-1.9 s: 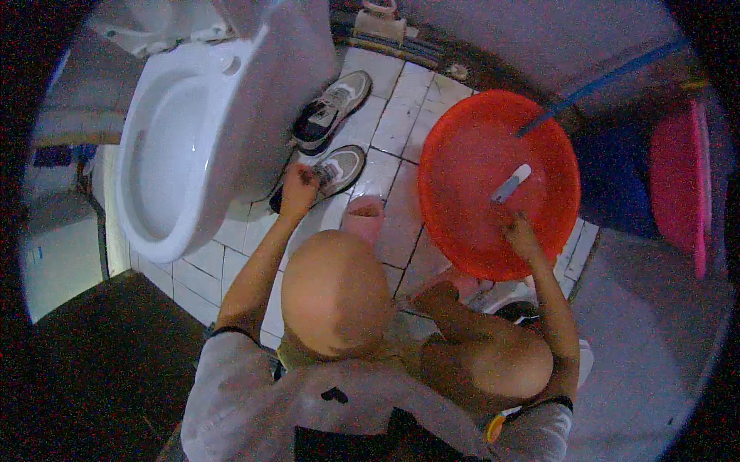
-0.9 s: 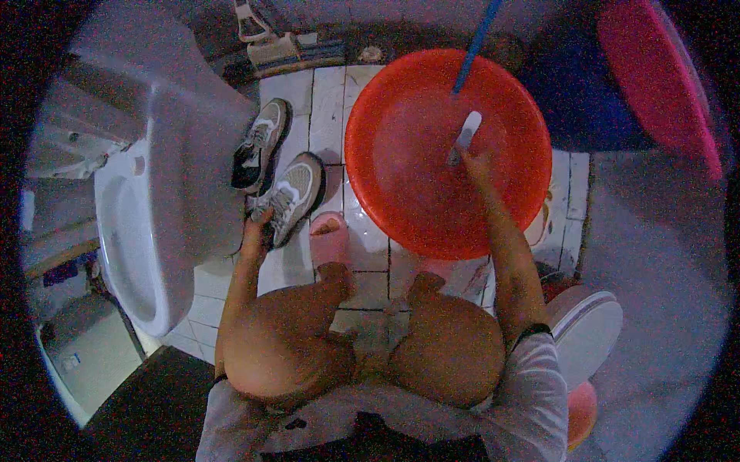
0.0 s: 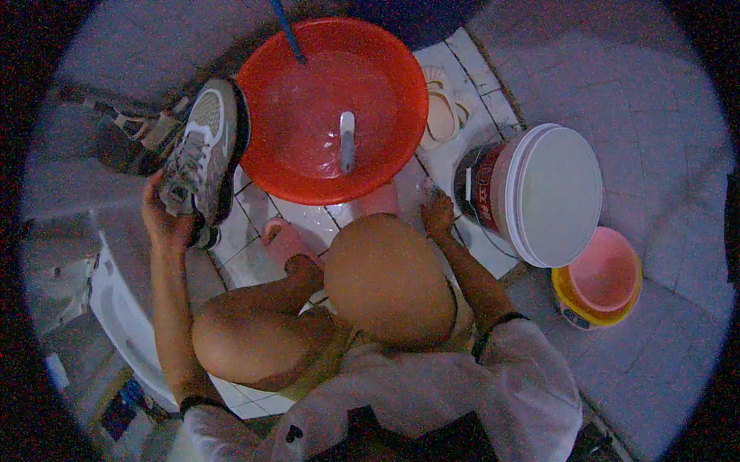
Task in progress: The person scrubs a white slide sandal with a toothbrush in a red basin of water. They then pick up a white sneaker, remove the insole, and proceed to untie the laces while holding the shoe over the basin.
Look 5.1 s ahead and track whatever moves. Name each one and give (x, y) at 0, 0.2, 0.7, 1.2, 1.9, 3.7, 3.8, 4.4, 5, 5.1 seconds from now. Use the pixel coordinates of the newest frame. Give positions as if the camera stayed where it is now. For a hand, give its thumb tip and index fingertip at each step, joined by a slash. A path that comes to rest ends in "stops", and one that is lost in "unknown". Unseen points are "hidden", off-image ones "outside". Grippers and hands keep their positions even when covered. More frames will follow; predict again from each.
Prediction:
white and grey sneaker with black sole: (208, 150) (203, 144) (204, 152) (203, 156) (187, 135) (227, 136) (228, 136) (211, 128) (169, 136) (169, 135)
white squeeze tube with pink label: (428, 188) (416, 186) (422, 87) (195, 93) (301, 47) (322, 12) (326, 10) (313, 59) (273, 61) (289, 44)
grey shoelace: (188, 162) (183, 159) (191, 145) (177, 141) (183, 124) (226, 126) (227, 125) (210, 128) (176, 125) (189, 118)
left hand: (159, 174)/(173, 166) (147, 168)/(166, 157) (157, 163)/(176, 149) (137, 163)/(159, 139) (117, 160)/(172, 113) (140, 145)/(219, 99) (140, 145)/(217, 100) (131, 155)/(200, 104) (156, 179)/(178, 153) (169, 179)/(186, 161)
right hand: (424, 206)/(434, 196) (414, 199)/(427, 190) (419, 112)/(429, 48) (191, 191)/(168, 80) outside/(241, 25) (229, 8)/outside (232, 13)/outside (221, 97)/(223, 68) (194, 118)/(202, 88) (210, 69)/(221, 60)

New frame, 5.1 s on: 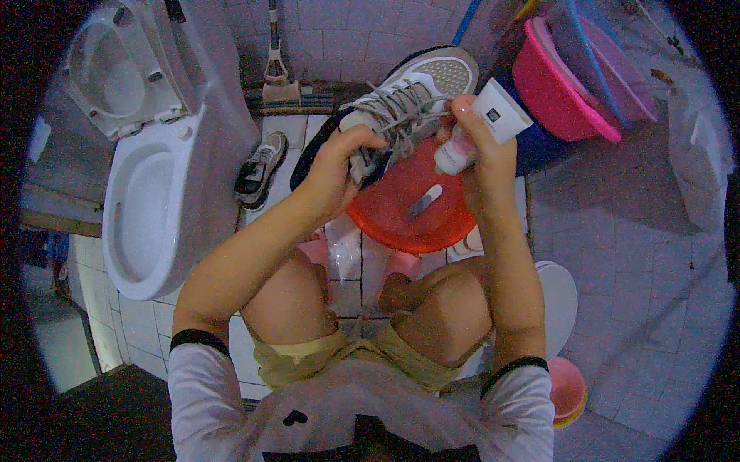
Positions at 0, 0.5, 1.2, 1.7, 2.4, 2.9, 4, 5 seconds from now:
white and grey sneaker with black sole: (395, 110) (376, 86) (388, 91) (344, 89) (349, 102) (351, 91) (354, 66) (394, 66)
white squeeze tube with pink label: (483, 125) (536, 134) (455, 132) (406, 199) hidden hidden hidden hidden
grey shoelace: (399, 111) (428, 126) (378, 102) (335, 78) (341, 100) (339, 95) (363, 82) (380, 97)
left hand: (374, 131)/(386, 132) (358, 111)/(365, 105) (357, 123)/(365, 108) (338, 103)/(334, 89) (321, 135)/(328, 117) (321, 132)/(329, 117) (368, 134)/(356, 108) (380, 135)/(368, 113)
right hand: (458, 106)/(450, 103) (546, 109)/(532, 102) (417, 122)/(421, 122) (392, 192)/(393, 198) (357, 250)/(358, 252) (346, 123)/(358, 111) (372, 110)/(372, 99) (410, 93)/(394, 108)

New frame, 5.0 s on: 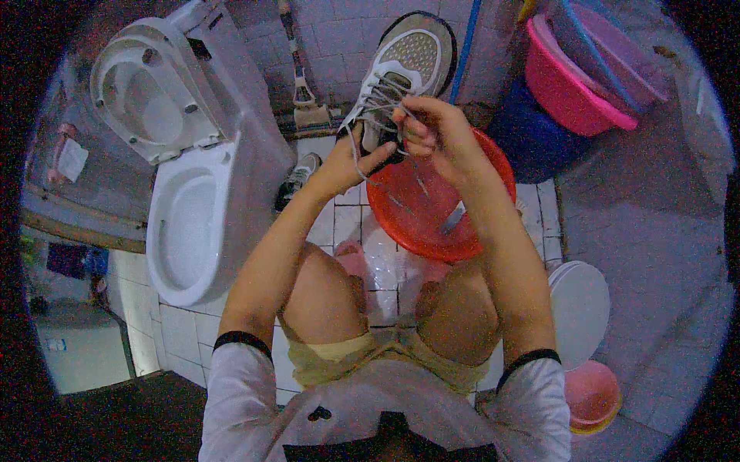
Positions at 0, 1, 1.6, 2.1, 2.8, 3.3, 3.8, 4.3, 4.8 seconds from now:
white and grey sneaker with black sole: (399, 81) (358, 73) (357, 72) (380, 83) (379, 87) (371, 78) (384, 81) (393, 94) (345, 71)
grey shoelace: (384, 110) (360, 104) (365, 102) (392, 102) (373, 119) (368, 116) (385, 116) (397, 129) (346, 94)
left hand: (393, 146)/(382, 128) (372, 132)/(353, 116) (366, 138)/(356, 122) (378, 147)/(371, 136) (377, 148)/(361, 122) (374, 143)/(356, 116) (381, 148)/(367, 129) (377, 161)/(377, 132) (354, 128)/(333, 116)
right hand: (410, 103)/(398, 118) (380, 151)/(392, 152) (390, 157)/(388, 153) (380, 140)/(379, 126) (377, 168)/(378, 164) (417, 183)/(417, 187) (406, 171)/(409, 158) (384, 179)/(390, 171) (393, 182)/(398, 163)

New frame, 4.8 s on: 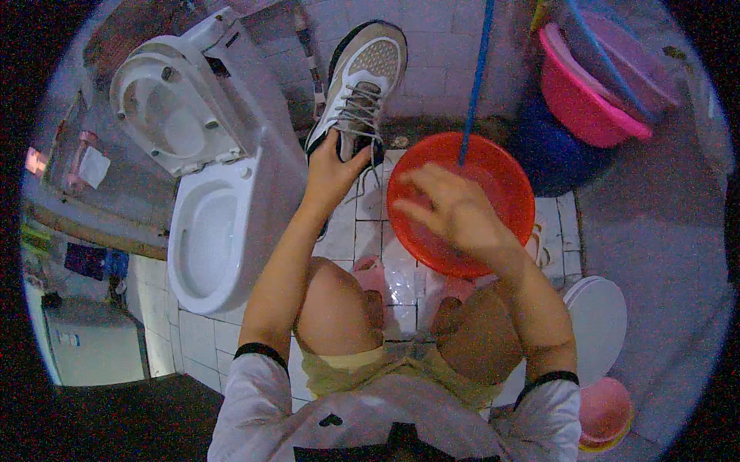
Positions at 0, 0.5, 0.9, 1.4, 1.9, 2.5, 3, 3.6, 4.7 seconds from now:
white and grey sneaker with black sole: (358, 92) (392, 99) (394, 97) (394, 105) (394, 108) (380, 100) (382, 97) (345, 92) (393, 120)
grey shoelace: (361, 115) (389, 130) (389, 127) (398, 142) (397, 139) (393, 132) (395, 136) (383, 121) (393, 161)
left hand: (370, 149)/(349, 137) (385, 169)/(370, 149) (390, 164)/(372, 144) (389, 170)/(375, 151) (383, 167)/(373, 143) (380, 160)/(364, 144) (390, 164)/(373, 142) (368, 148)/(349, 133) (387, 173)/(394, 153)
right hand: (407, 204)/(412, 184) (401, 157)/(407, 152) (407, 153)/(416, 143) (411, 165)/(417, 150) (417, 165)/(422, 161) (452, 154)/(456, 150) (444, 141)/(441, 136) (481, 140)/(493, 151) (405, 160)/(407, 147)

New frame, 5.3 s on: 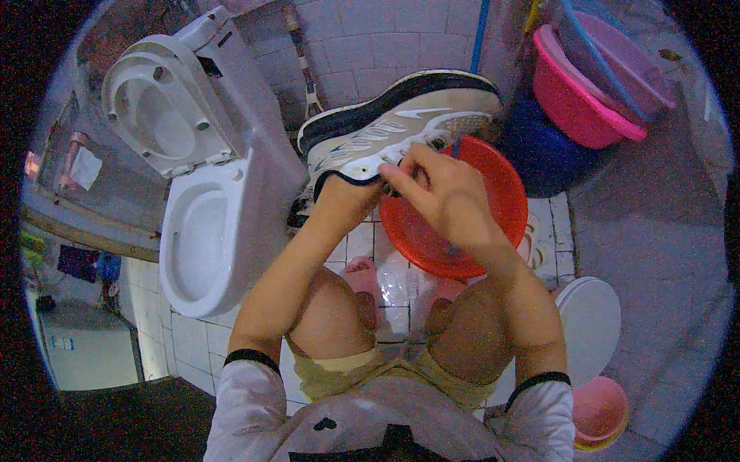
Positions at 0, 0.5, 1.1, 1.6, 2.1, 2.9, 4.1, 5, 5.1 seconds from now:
white and grey sneaker with black sole: (395, 125) (383, 116) (389, 118) (380, 118) (397, 103) (405, 108) (381, 103) (326, 90) (324, 89)
grey shoelace: (399, 167) (393, 156) (405, 166) (440, 172) (396, 133) (408, 142) (385, 130) (356, 123) (357, 123)
left hand: (390, 177)/(393, 155) (376, 172)/(380, 151) (381, 173)/(383, 148) (385, 172)/(376, 148) (391, 172)/(373, 148) (375, 176)/(380, 148) (377, 164)/(365, 136) (339, 139)/(317, 116) (339, 139)/(318, 117)
right hand: (393, 174)/(413, 178) (424, 180)/(435, 184) (436, 222)/(451, 217) (567, 196)/(556, 209) (408, 202)/(415, 187) (425, 152)/(429, 152) (426, 154)/(425, 151) (485, 121)/(478, 142) (479, 124)/(473, 140)

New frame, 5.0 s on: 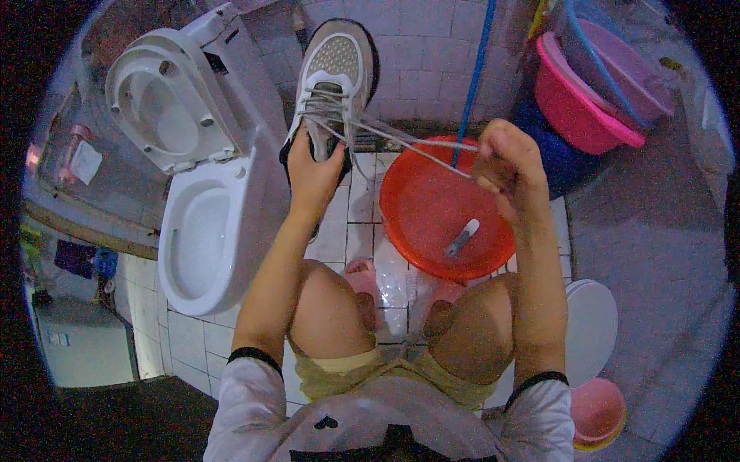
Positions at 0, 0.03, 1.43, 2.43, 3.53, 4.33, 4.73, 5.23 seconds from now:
white and grey sneaker with black sole: (332, 92) (329, 92) (409, 136) (398, 127) (382, 124) (364, 122) (367, 122) (385, 132)
grey shoelace: (364, 127) (364, 127) (407, 157) (406, 157) (405, 173) (440, 146) (427, 155) (396, 163)
left hand: (344, 142)/(322, 119) (343, 142)/(323, 119) (397, 180)/(389, 161) (389, 174)/(383, 148) (376, 172)/(368, 149) (364, 166)/(356, 145) (366, 165)/(363, 144) (378, 182)/(382, 162)
right hand: (489, 129)/(482, 149) (483, 132)/(477, 147) (417, 186)/(433, 178) (424, 200)/(415, 194) (440, 262)/(468, 251) (572, 166)/(562, 174) (506, 139)/(501, 147) (401, 154)/(412, 151)

